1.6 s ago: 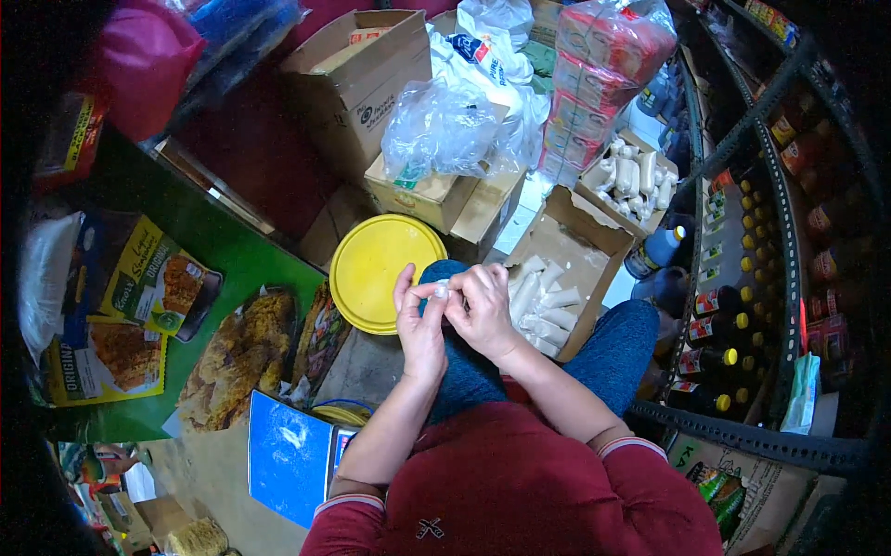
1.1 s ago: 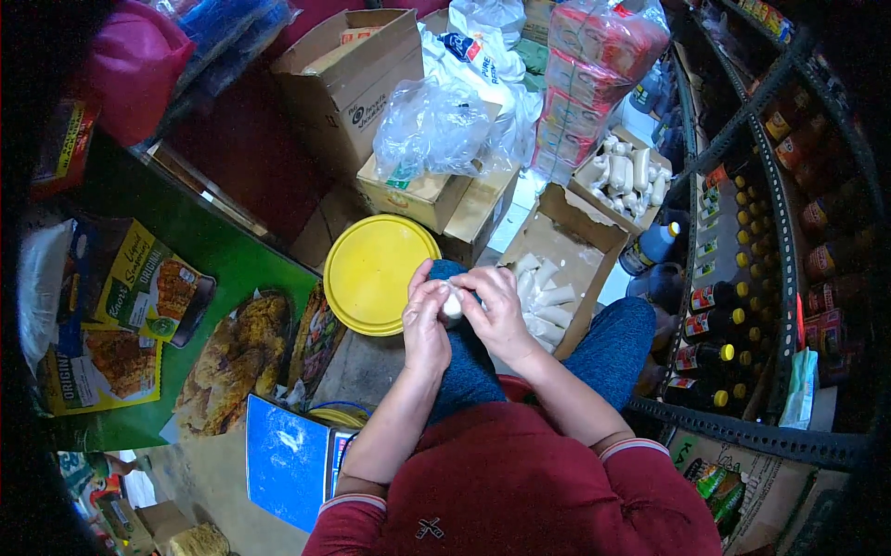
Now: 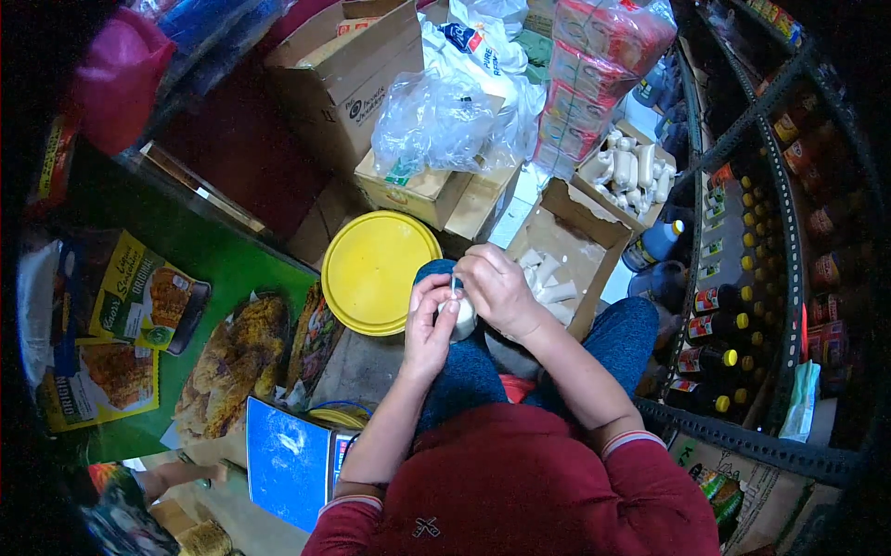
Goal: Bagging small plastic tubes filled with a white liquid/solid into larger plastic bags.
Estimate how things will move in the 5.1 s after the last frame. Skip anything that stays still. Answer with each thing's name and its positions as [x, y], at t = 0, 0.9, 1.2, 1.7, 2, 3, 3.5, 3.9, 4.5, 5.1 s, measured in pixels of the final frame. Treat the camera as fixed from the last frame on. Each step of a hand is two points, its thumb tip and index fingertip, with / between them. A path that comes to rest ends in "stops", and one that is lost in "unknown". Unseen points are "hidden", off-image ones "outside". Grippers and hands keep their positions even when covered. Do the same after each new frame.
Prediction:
small plastic packet of white powder: [462, 317] [649, 157] [656, 155] [647, 164] [647, 164] [647, 164] hidden hidden hidden hidden
small plastic packet of white powder: hidden hidden hidden hidden [531, 261] [522, 276] [480, 282] [441, 293] [441, 308] [431, 314]
left hand: [455, 303]/[459, 294] [476, 303]/[471, 276] [469, 302]/[470, 287] [463, 304]/[464, 294] [464, 306]/[468, 294] [468, 304]/[470, 290] [501, 313]/[481, 252] [468, 308]/[434, 277] [430, 287]/[438, 272] [436, 293]/[437, 296]
right hand: [461, 280]/[461, 270] [647, 153]/[647, 154] [650, 166]/[651, 168] [620, 208]/[630, 206] [531, 286]/[529, 271] [524, 300]/[525, 297] [507, 254]/[502, 250] [450, 296]/[444, 242] [437, 295]/[418, 283] [426, 331]/[431, 296]

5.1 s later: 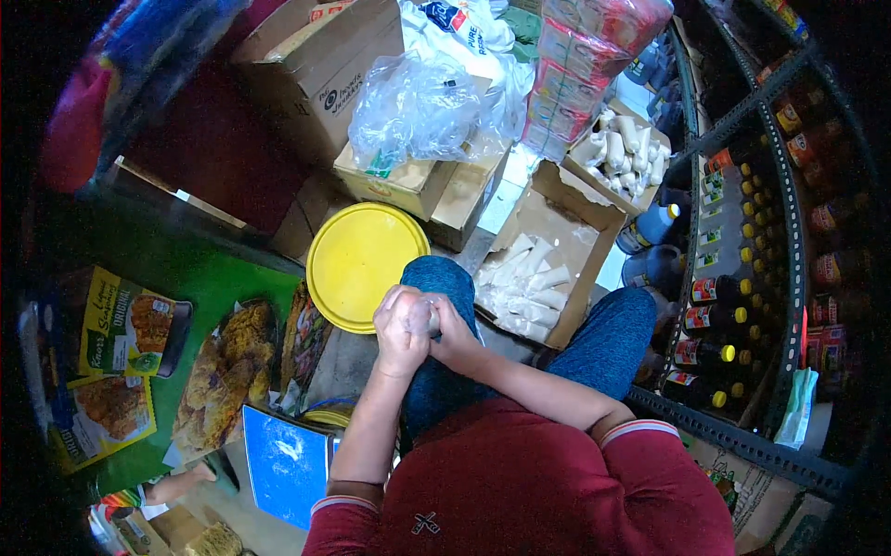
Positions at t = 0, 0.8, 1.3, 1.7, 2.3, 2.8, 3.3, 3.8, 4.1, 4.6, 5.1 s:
left hand: [425, 301]/[426, 303] [423, 299]/[426, 290] [446, 329]/[430, 284] [447, 332]/[406, 285] [437, 339]/[414, 287] [446, 340]/[429, 283] [447, 327]/[432, 275] [439, 308]/[436, 277] [429, 277]/[435, 273] [424, 296]/[424, 272] [429, 295]/[439, 287]
right hand: [416, 335]/[420, 298] [423, 318]/[408, 286] [410, 305]/[404, 293] [394, 306]/[378, 299] [404, 323]/[393, 317] [411, 301]/[392, 297] [431, 306]/[407, 299] [423, 304]/[405, 298] [427, 280]/[415, 272] [417, 295]/[410, 283] [417, 286]/[415, 278]

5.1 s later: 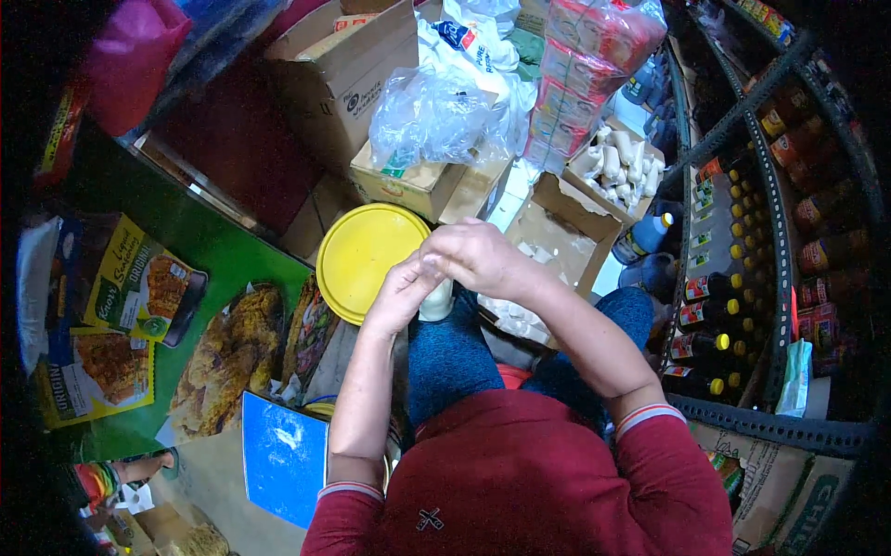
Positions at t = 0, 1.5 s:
small plastic packet of white powder: [436, 300] [467, 285]
left hand: [440, 275]/[448, 270] [455, 256]/[464, 257]
right hand: [432, 259]/[430, 254] [450, 220]/[444, 222]

